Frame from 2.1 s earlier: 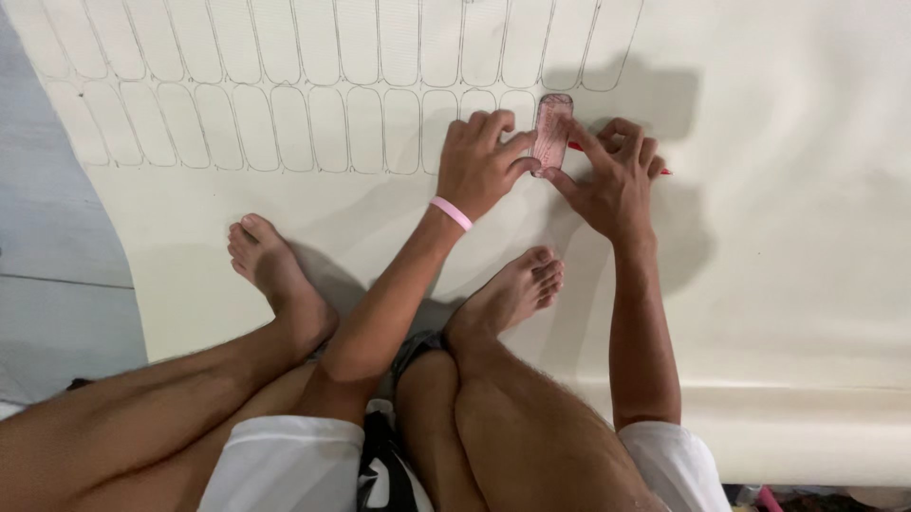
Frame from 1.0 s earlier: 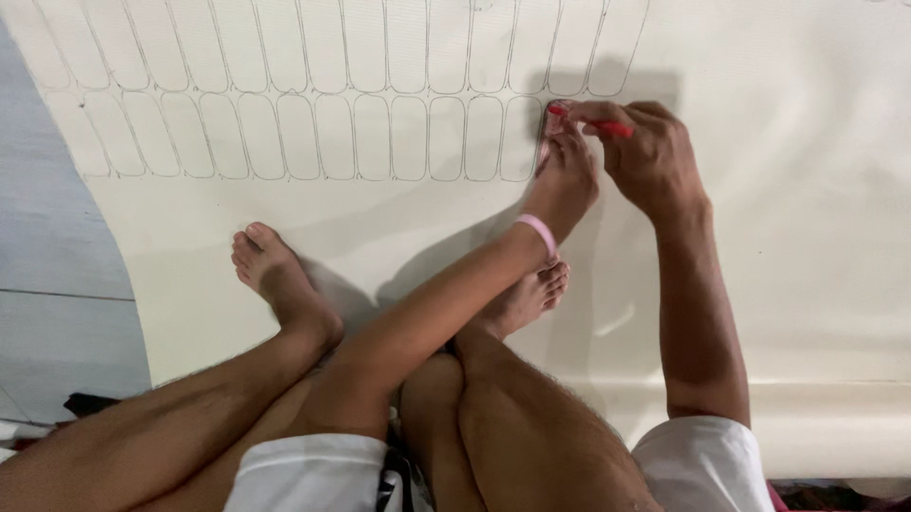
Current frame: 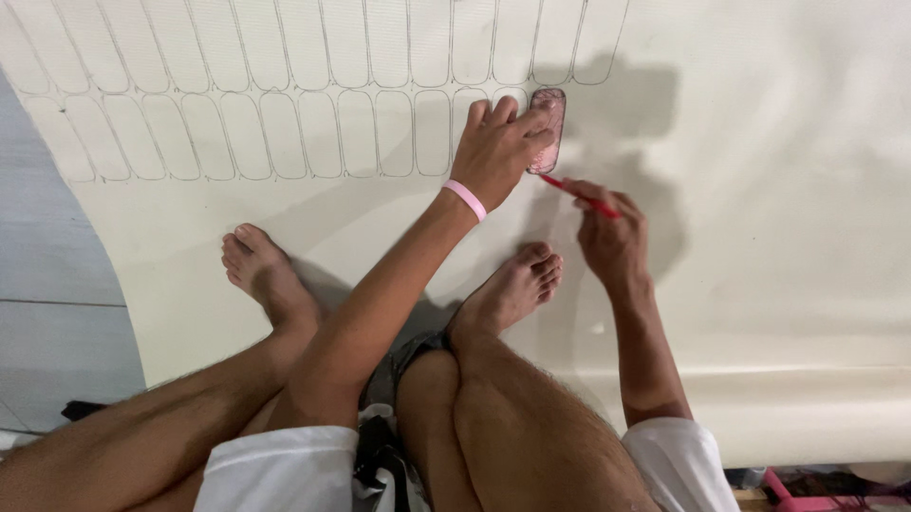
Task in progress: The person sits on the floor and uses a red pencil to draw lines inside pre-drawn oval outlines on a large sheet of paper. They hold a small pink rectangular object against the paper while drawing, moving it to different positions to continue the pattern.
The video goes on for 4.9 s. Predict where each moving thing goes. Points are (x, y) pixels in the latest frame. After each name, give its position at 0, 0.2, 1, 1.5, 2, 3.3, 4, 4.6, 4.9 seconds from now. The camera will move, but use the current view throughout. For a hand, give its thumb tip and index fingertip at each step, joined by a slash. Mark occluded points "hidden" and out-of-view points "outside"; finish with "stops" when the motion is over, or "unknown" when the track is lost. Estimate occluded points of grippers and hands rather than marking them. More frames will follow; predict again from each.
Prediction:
pink rounded rectangular template: (545, 131) (545, 133) (582, 131) (580, 128) (576, 131) (555, 118) (668, 57) (668, 57) (634, 40)
red pencil: (579, 196) (604, 191) (634, 202) (585, 157) (605, 109) (671, 222) (718, 357) (681, 90) (654, 69)
left hand: (523, 147)/(544, 139) (539, 161)/(563, 114) (567, 160)/(592, 108) (568, 154)/(590, 118) (569, 146)/(585, 128) (554, 114)/(540, 83) (627, 170)/(601, 147) (554, 25)/(547, 17) (546, 55)/(550, 41)
right hand: (585, 197)/(570, 182) (610, 189)/(600, 178) (643, 199)/(628, 191) (599, 162)/(586, 148) (595, 118)/(591, 112) (672, 229)/(667, 207) (708, 342)/(706, 341) (621, 115)/(667, 59) (589, 96)/(619, 37)

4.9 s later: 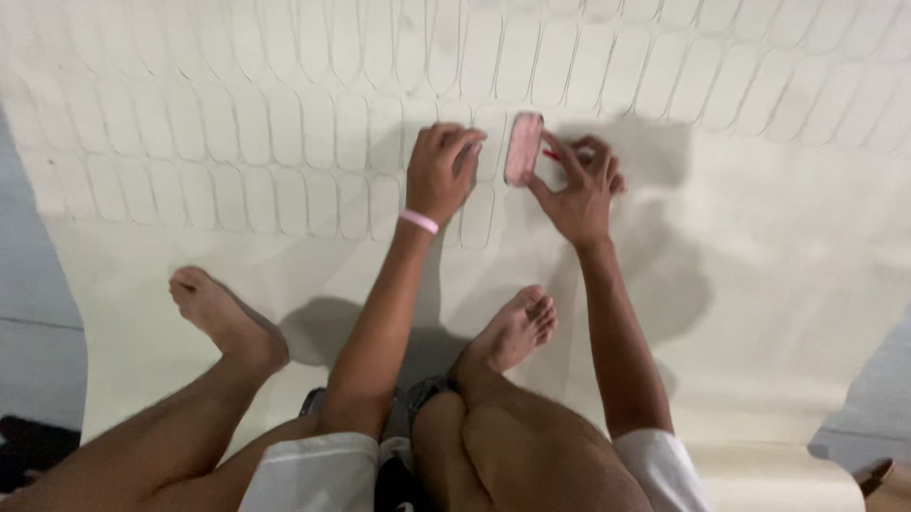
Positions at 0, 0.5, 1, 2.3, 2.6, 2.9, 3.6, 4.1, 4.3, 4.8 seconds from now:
pink rounded rectangular template: (522, 149) (528, 145) (528, 148) (522, 132) (522, 131) (522, 143) (518, 144) (553, 147) stops
red pencil: (576, 165) (591, 179) (597, 175) (563, 137) (569, 119) (555, 190) (570, 207) (613, 223) (611, 223) (646, 191)
left hand: (480, 147)/(483, 136) (476, 166)/(507, 153) (511, 176)/(507, 148) (553, 170)/(542, 137) (525, 172)/(522, 164) (507, 170)/(518, 164) (507, 182)/(524, 141) (541, 195)/(556, 130) (543, 196)/(559, 131) (543, 179)/(557, 146)
right hand: (524, 181)/(546, 137) (523, 192)/(553, 145) (533, 189)/(559, 145) (569, 137)/(556, 121) (577, 121)/(567, 115) (556, 193)/(548, 176) (578, 210)/(562, 195) (616, 216)/(603, 211) (612, 215)/(601, 210) (651, 181)/(635, 176)

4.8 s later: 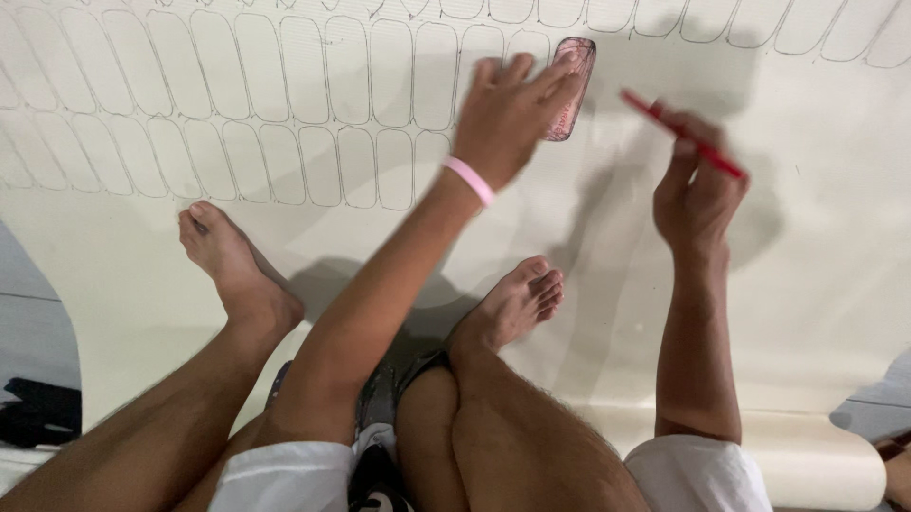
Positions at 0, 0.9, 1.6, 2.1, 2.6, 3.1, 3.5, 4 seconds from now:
pink rounded rectangular template: (569, 88) (564, 84) (566, 82) (561, 88) (601, 98) (596, 95) (596, 96) (600, 85)
red pencil: (683, 134) (619, 51) (610, 131) (584, 173) (652, 174) (668, 183) (689, 169) (607, 122)
left hand: (557, 116)/(575, 75) (563, 123)/(599, 88) (547, 109)/(555, 87) (539, 116)/(550, 88) (586, 142)/(604, 78) (580, 143)/(599, 68) (580, 127)/(604, 73) (579, 127)/(612, 82)
right hand: (691, 122)/(670, 115) (624, 57)/(614, 52) (620, 136)/(598, 112) (583, 173)/(572, 151) (653, 166)/(647, 159) (672, 173)/(663, 166) (697, 160)/(682, 147) (608, 155)/(596, 145)

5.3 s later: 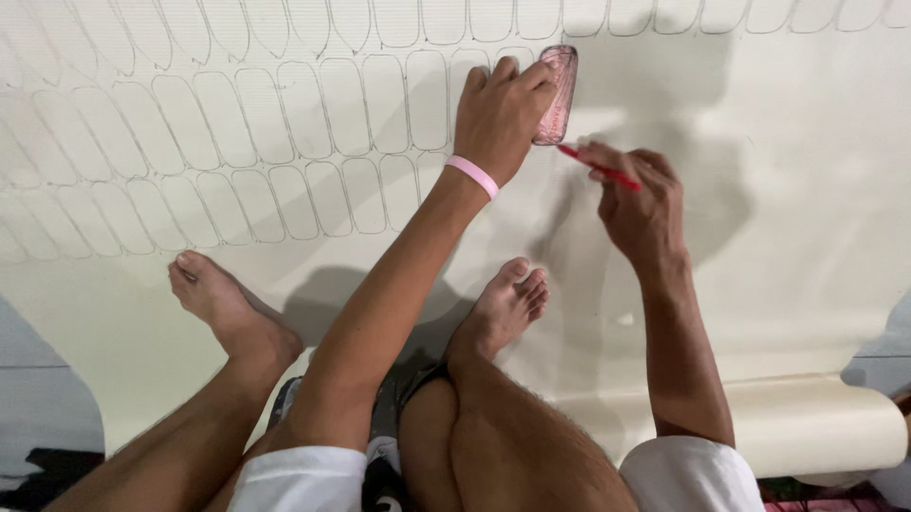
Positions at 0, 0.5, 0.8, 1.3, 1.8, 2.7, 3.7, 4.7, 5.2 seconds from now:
pink rounded rectangular template: (555, 95) (532, 106) (543, 98) (578, 109) (589, 98) (588, 92) (592, 89) (597, 91) (594, 103)
red pencil: (598, 166) (576, 204) (584, 195) (630, 193) (648, 125) (653, 123) (600, 130) (633, 180) (664, 156)
left hand: (526, 113)/(540, 103) (515, 138)/(536, 99) (526, 130)/(541, 86) (543, 119)/(544, 107) (556, 117)/(558, 103) (570, 142)/(565, 110) (584, 137)/(611, 95) (580, 107)/(585, 94) (577, 115)/(613, 80)
right hand: (601, 167)/(583, 149) (580, 210)/(573, 178) (581, 200)/(582, 182) (624, 191)/(627, 183) (589, 144)/(609, 94) (592, 144)/(612, 97) (612, 144)/(589, 139) (641, 174)/(622, 164) (672, 153)/(655, 142)

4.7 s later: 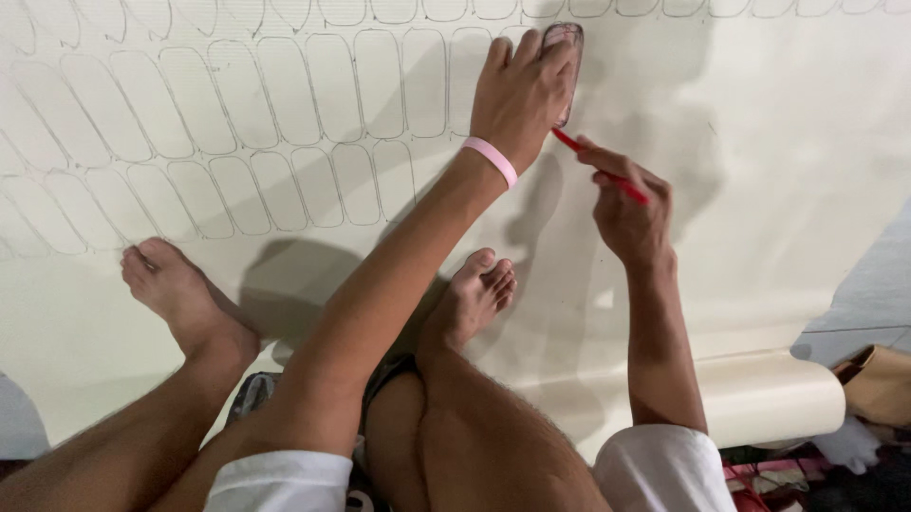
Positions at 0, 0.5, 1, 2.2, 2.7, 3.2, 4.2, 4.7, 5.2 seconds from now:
pink rounded rectangular template: (564, 71) (561, 84) (507, 54) (590, 83) (588, 84) (592, 85) (583, 77) (587, 64) (592, 98)
red pencil: (599, 165) (629, 141) (703, 191) (649, 120) (647, 122) (650, 122) (616, 85) (666, 82) (607, 168)
left hand: (547, 88)/(552, 75) (544, 97)/(580, 60) (516, 68)/(491, 8) (536, 95)/(558, 72) (517, 95)/(563, 75) (558, 101)/(567, 64) (577, 123)/(595, 109) (590, 102)/(589, 89) (553, 85)/(567, 70)
right hand: (607, 159)/(588, 149) (637, 137)/(621, 126) (713, 191)/(693, 177) (583, 142)/(617, 84) (586, 142)/(608, 87) (585, 144)/(609, 91) (619, 105)/(613, 100) (672, 94)/(654, 81) (606, 162)/(601, 161)

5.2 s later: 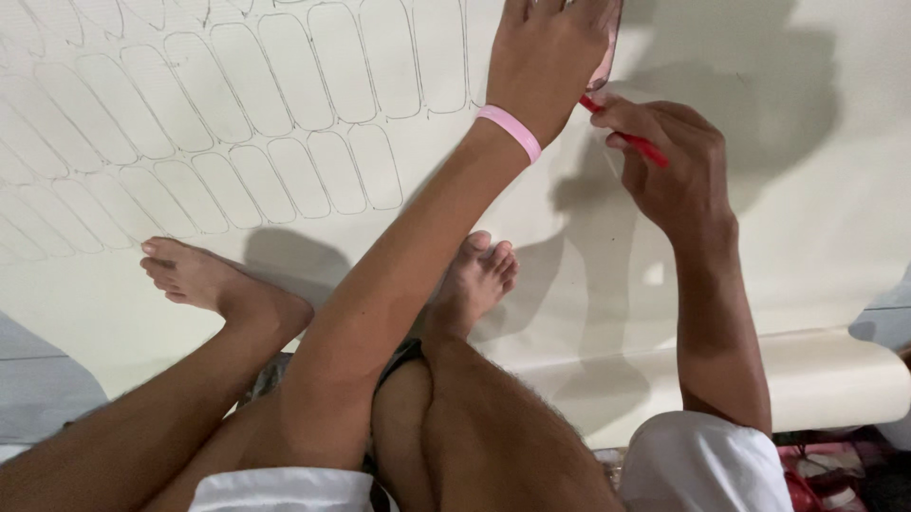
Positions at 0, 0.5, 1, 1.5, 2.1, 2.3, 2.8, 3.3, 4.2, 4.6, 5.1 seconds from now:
pink rounded rectangular template: (605, 50) (592, 48) (582, 50) (622, 21) (622, 21) (622, 21) (610, 26) (619, 26) (619, 21) (618, 20) (616, 12)
red pencil: (623, 131) (610, 125) (672, 139) (565, 328) (632, 125) (670, 37) (655, 39) (661, 45) (671, 39) (672, 39) (636, 59)
left hand: (564, 38)/(579, 19) (546, 39)/(554, 42) (551, 55)/(552, 63) (599, 170)/(623, 145) outside outside (493, 80)/(504, 54) (570, 61)/(579, 24) (547, 47)/(586, 19) (576, 49)/(581, 20) (599, 54)/(621, 4)
right hand: (623, 124)/(616, 124) (603, 126)/(606, 121) (668, 133)/(661, 119) (565, 311)/(565, 302) (618, 142)/(633, 113) (634, 77)/(658, 26) (598, 76)/(612, 19) (604, 80)/(614, 21) (611, 70)/(622, 8) (613, 73)/(624, 13) (652, 81)/(627, 76)

